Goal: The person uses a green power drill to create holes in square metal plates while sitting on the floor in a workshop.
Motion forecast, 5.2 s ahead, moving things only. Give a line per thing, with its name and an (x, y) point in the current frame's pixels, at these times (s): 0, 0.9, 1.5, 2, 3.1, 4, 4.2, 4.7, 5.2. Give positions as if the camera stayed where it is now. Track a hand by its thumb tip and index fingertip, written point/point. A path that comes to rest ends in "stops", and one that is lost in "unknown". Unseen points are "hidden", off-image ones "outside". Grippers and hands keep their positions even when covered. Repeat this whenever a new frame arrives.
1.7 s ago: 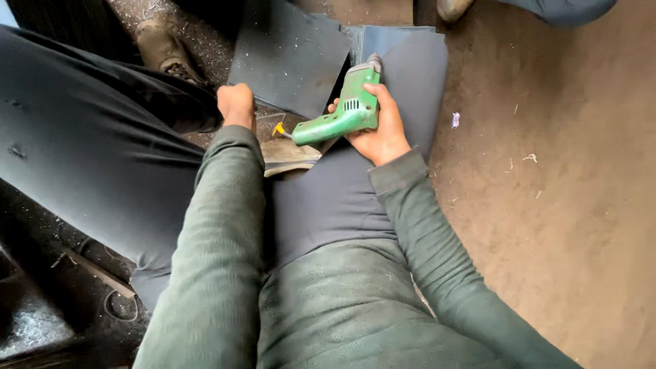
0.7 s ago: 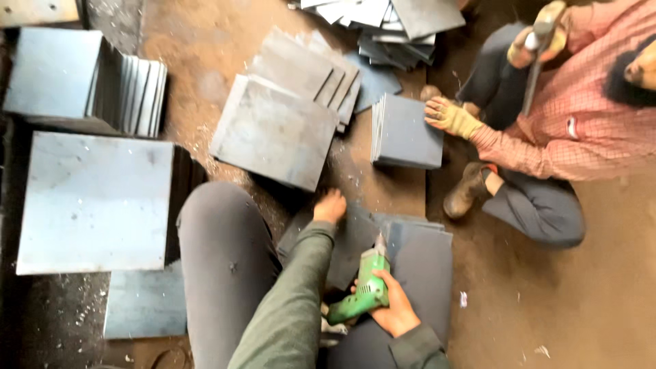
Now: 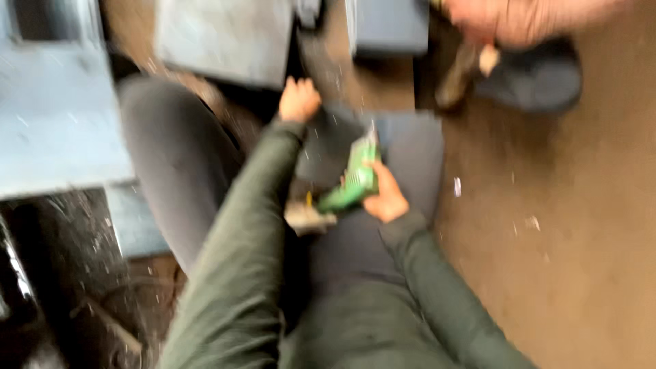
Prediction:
green power drill: (359, 176) (361, 181) (369, 167) (374, 176) (354, 173) (342, 176) (343, 176) (339, 176) (336, 170)
square metal plate with drilled holes: (326, 144) (282, 162) hidden hidden (127, 306) (180, 251) (183, 251) (170, 254) (169, 238)
left hand: (314, 99)/(310, 100) (294, 145)/(293, 147) unknown
right hand: (368, 167)/(355, 166) (372, 166)/(355, 164) (375, 153)/(361, 153) (381, 160)/(365, 161) (354, 163)/(345, 160) (340, 162)/(332, 162) (340, 160)/(331, 162) (336, 162)/(329, 164) (328, 158)/(320, 156)

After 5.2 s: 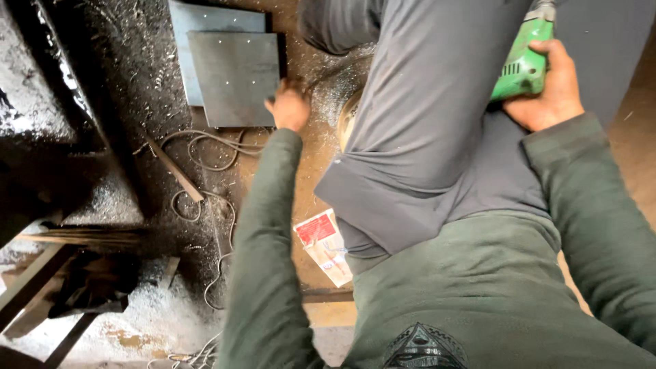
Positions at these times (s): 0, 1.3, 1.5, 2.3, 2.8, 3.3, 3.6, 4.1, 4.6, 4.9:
green power drill: (525, 64) (536, 72) (527, 78) hidden hidden hidden hidden hidden hidden hidden
square metal plate with drilled holes: (237, 79) (248, 75) (243, 78) (235, 69) (248, 56) (242, 62) (242, 65) (250, 64) stops
left hand: (300, 95)/(294, 86) (244, 109)/(248, 111) (236, 118)/(247, 119) (218, 109)/(229, 104) (225, 104)/(219, 111) (281, 39)/(271, 16) (288, 34)/(270, 10) (286, 35)/(270, 9) (245, 27)/(230, 17) (219, 79)/(207, 87)
right hand: (533, 42)/(506, 34) (532, 42)/(510, 41) (526, 42)/(502, 46) (508, 31)/(489, 37) (509, 29)/(489, 35) unknown

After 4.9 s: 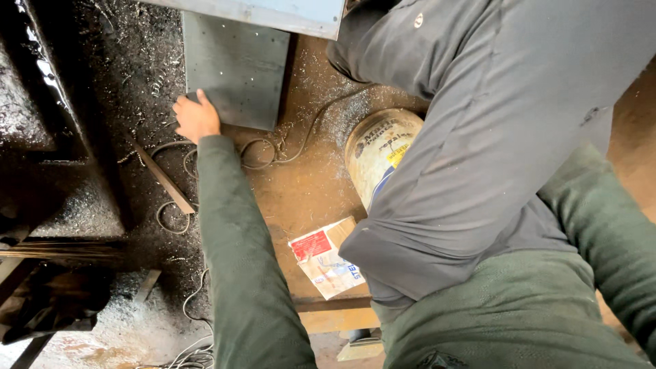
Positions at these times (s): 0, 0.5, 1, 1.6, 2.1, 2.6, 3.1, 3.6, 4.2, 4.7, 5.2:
green power drill: hidden hidden hidden hidden hidden hidden hidden (509, 113) (509, 110) (513, 102) (502, 100)
square metal plate with drilled holes: (235, 74) (231, 75) (234, 76) (232, 75) (231, 77) (232, 75) (225, 68) (227, 70) (251, 59) (322, 142) (322, 142)
left hand: (197, 90)/(182, 97) (207, 84)/(186, 80) (285, 50)/(278, 21) (234, 44)/(218, 33) (198, 83)/(178, 88) (196, 79)/(177, 84) (190, 105)/(197, 116) (225, 105)/(221, 91) (225, 89)/(227, 85) (359, 152)/(362, 132) (571, 154)/(580, 116)

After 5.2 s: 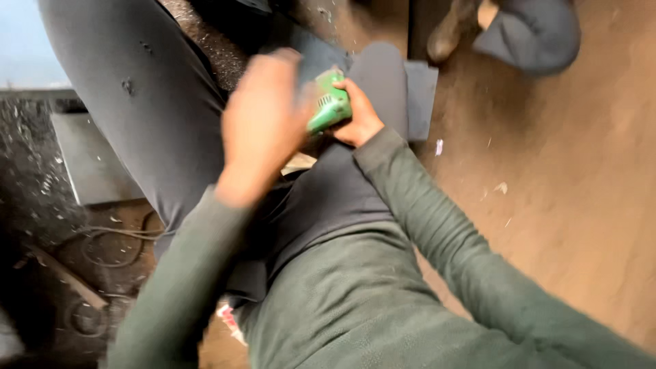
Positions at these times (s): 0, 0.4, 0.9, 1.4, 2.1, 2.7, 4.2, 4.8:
green power drill: (328, 103) (349, 109) (334, 108) (334, 107) (323, 109) (315, 116) (337, 97) (340, 101)
left hand: (310, 104)/(286, 73) (343, 144)/(334, 131) (340, 136)/(335, 130) (340, 136)/(331, 128) (331, 138)/(321, 132) (322, 126)/(314, 115) (349, 127)/(335, 103) (352, 129)/(338, 107)
right hand: (338, 80)/(320, 87) (355, 92)/(339, 99) (341, 99)/(332, 101) (342, 98)/(333, 101) (331, 92)/(324, 82) (329, 98)/(324, 98) (358, 95)/(347, 92) (360, 99)/(350, 95)

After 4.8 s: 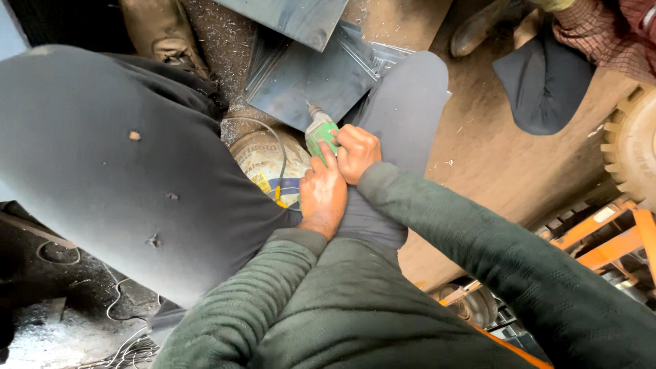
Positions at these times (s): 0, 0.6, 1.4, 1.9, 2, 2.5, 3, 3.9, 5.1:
left hand: (328, 168)/(318, 141) (332, 167)/(320, 141) (329, 167)/(316, 142) (325, 161)/(316, 139) (325, 161)/(317, 139) (327, 150)/(320, 127) (327, 148)/(320, 124) (325, 147)/(319, 124) (353, 141)/(338, 95)
right hand: (344, 147)/(334, 136) (343, 144)/(336, 140) (351, 130)/(340, 123) (355, 131)/(344, 122) (355, 132)/(345, 122) (356, 130)/(345, 120) (355, 125)/(344, 119) (352, 125)/(343, 122) (321, 131)/(326, 134)

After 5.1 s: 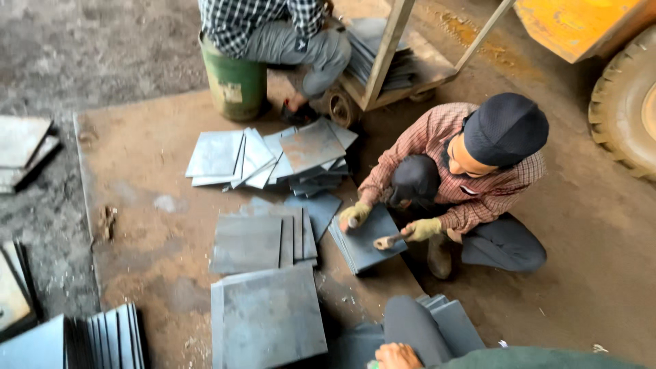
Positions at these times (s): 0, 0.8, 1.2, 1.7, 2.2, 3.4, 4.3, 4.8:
green power drill: hidden outside outside (364, 364) (364, 366) outside (360, 357) (348, 360)
left hand: (381, 335)/(351, 317) (380, 334)/(350, 315) outside outside/(364, 368) outside/(364, 368) outside outside/(357, 355) (374, 367)/(346, 355)
right hand: (378, 360)/(384, 360) outside/(362, 365) (369, 360)/(369, 362) (373, 353)/(371, 355) (374, 353)/(372, 356) (372, 353)/(373, 356) (367, 333)/(362, 333) (350, 343)/(348, 336)

